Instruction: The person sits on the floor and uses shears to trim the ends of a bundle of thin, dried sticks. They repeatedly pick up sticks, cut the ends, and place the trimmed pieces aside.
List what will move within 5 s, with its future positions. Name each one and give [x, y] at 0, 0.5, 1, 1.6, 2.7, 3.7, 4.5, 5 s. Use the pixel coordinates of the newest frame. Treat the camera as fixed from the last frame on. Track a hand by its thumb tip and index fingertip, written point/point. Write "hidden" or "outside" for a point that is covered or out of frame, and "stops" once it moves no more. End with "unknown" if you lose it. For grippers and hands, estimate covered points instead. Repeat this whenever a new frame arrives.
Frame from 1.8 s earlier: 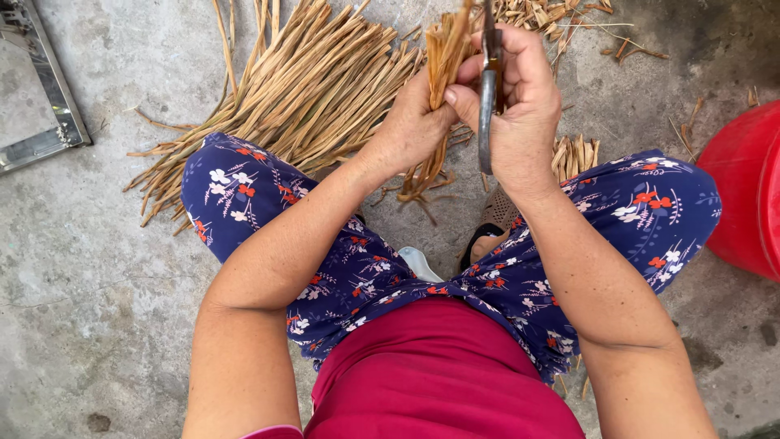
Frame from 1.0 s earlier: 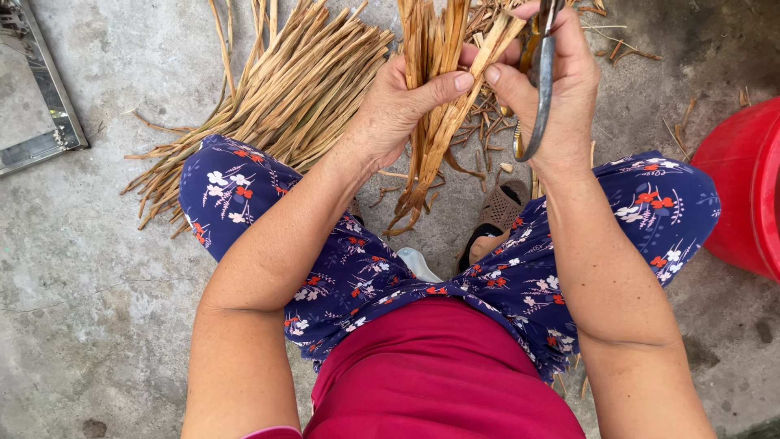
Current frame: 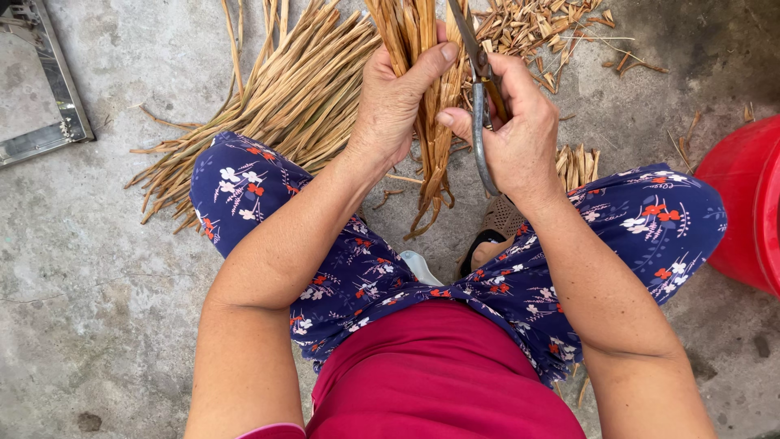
metal shears: [479, 73] [537, 72] [554, 49] [562, 42] [477, 79] [541, 69] [519, 68] [568, 42]
bundle of dried sticks: [429, 85] [436, 92] [460, 104] [441, 102] [421, 85] [452, 95] [454, 107] [449, 111]
left hand: [447, 54]/[446, 34] [457, 62]/[464, 46] [487, 99]/[497, 61] [475, 86]/[480, 70] [448, 53]/[449, 39] [480, 104]/[490, 67] [486, 115]/[487, 56] [471, 81]/[482, 60]
right hand: [436, 117]/[476, 66] [478, 83]/[510, 53] [488, 71]/[525, 36] [497, 71]/[526, 35] [439, 116]/[468, 70] [481, 92]/[517, 52] [468, 82]/[507, 46] [505, 71]/[535, 30]

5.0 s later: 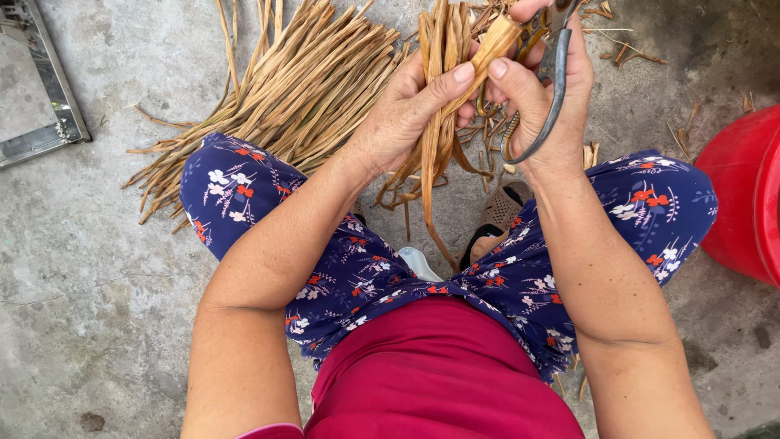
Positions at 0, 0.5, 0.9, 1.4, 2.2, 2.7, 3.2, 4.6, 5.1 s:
metal shears: [559, 30] [545, 38] [513, 58] [470, 66] [481, 66] [550, 43] [570, 34] [481, 110] hidden
bundle of dried sticks: [441, 104] [435, 97] [419, 81] [417, 80] [424, 85] [454, 91] [425, 99] [456, 123] [613, 312]
left hand: [462, 73]/[474, 51] [471, 87]/[455, 55] [442, 54]/[444, 41] [437, 47]/[438, 36] [441, 49]/[446, 39] [486, 88]/[473, 53] [469, 85]/[461, 68] [497, 70]/[472, 75] unknown
right hand: [496, 62]/[526, 19] [482, 63]/[520, 25] [457, 81]/[495, 34] [425, 112]/[475, 45] [443, 92]/[468, 70] [481, 59]/[526, 16] [498, 68]/[528, 26] [449, 62]/[466, 52] unknown

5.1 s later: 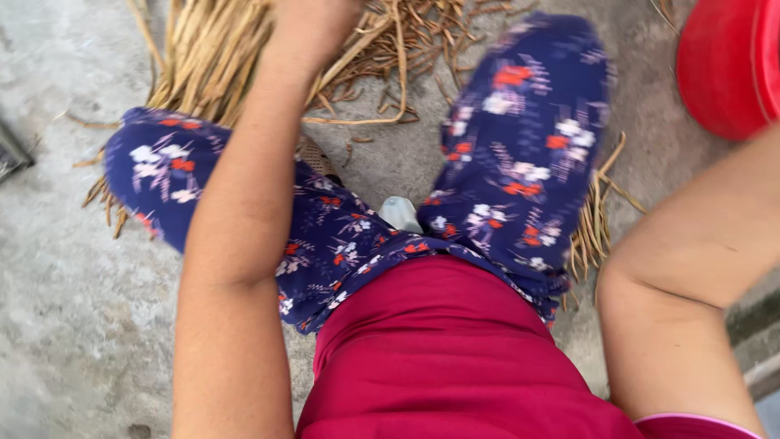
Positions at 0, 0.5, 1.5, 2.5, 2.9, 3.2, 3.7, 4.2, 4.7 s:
metal shears: hidden hidden hidden [748, 15] outside outside outside outside outside
bundle of dried sticks: [611, 209] [768, 341] hidden hidden hidden hidden hidden hidden hidden
bundle of dried sticks: hidden hidden hidden [309, 44] [286, 34] outside outside outside outside

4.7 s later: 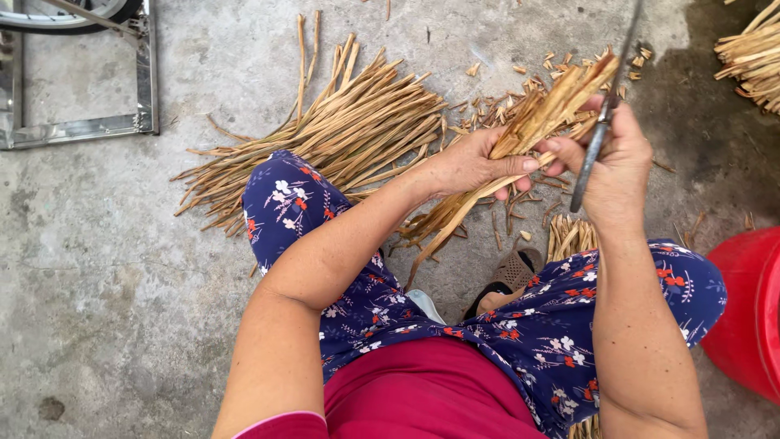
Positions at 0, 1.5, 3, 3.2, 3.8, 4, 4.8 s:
metal shears: [607, 107] [533, 152] [548, 156] [538, 159] [531, 164] [530, 164] [581, 164]
bundle of dried sticks: [506, 152] [478, 184] [470, 158] [466, 153] [479, 162] [480, 163] [489, 180]
left hand: [536, 165]/[544, 153] [518, 188]/[529, 156] [504, 142]/[500, 131] [501, 141]/[495, 124] [514, 149]/[508, 135] [512, 151]/[508, 136] [506, 153]/[525, 159]
right hand: [553, 136]/[578, 104] [507, 175]/[541, 140] [501, 185]/[547, 140] [490, 189]/[542, 139] [486, 185]/[521, 151] [489, 185]/[514, 153] [524, 169]/[559, 143]

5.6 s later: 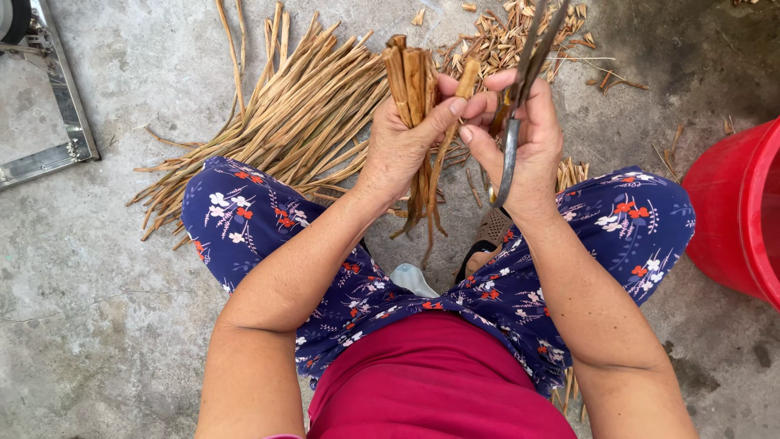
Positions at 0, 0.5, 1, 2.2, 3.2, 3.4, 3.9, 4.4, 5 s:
metal shears: [516, 104] [473, 106] [470, 106] [549, 82] [545, 85] [547, 87] [549, 91] [533, 90] [474, 115]
bundle of dried sticks: [424, 132] [420, 124] [420, 122] [452, 138] [444, 141] [444, 142] [441, 141] [436, 135] [421, 124]
left hand: [458, 104]/[459, 91] [440, 89]/[443, 79] [440, 88]/[444, 79] [491, 153]/[484, 83] [473, 127]/[482, 115] [473, 127]/[484, 117] [476, 129]/[476, 118] [466, 114]/[466, 100] [446, 91]/[444, 86]
right hand: [462, 127]/[493, 91] [434, 153]/[479, 90] [431, 153]/[477, 92] [490, 110]/[521, 74] [486, 115]/[522, 78] [490, 114]/[523, 78] [488, 114]/[524, 79] [477, 121]/[514, 76] [436, 156]/[472, 106]

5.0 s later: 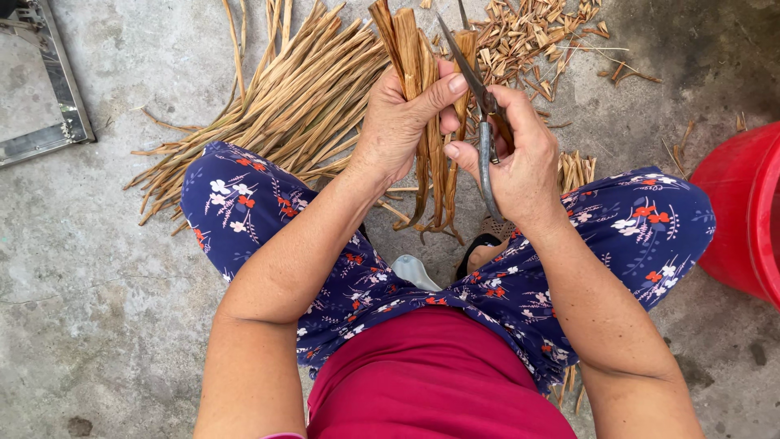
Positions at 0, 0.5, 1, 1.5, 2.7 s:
metal shears: [485, 107] [511, 102] [536, 80] [570, 78] [557, 85]
bundle of dried sticks: [429, 116] [431, 115] [463, 122] [462, 132] [450, 136]
left hand: [457, 82]/[455, 76] [460, 78]/[459, 74] [495, 128]/[479, 87] [503, 133]/[493, 71] [485, 120]/[489, 104]
right hand: [444, 149]/[483, 98] [467, 124]/[493, 100] [483, 101]/[519, 64] [509, 98]/[544, 69] [494, 106]/[534, 71]

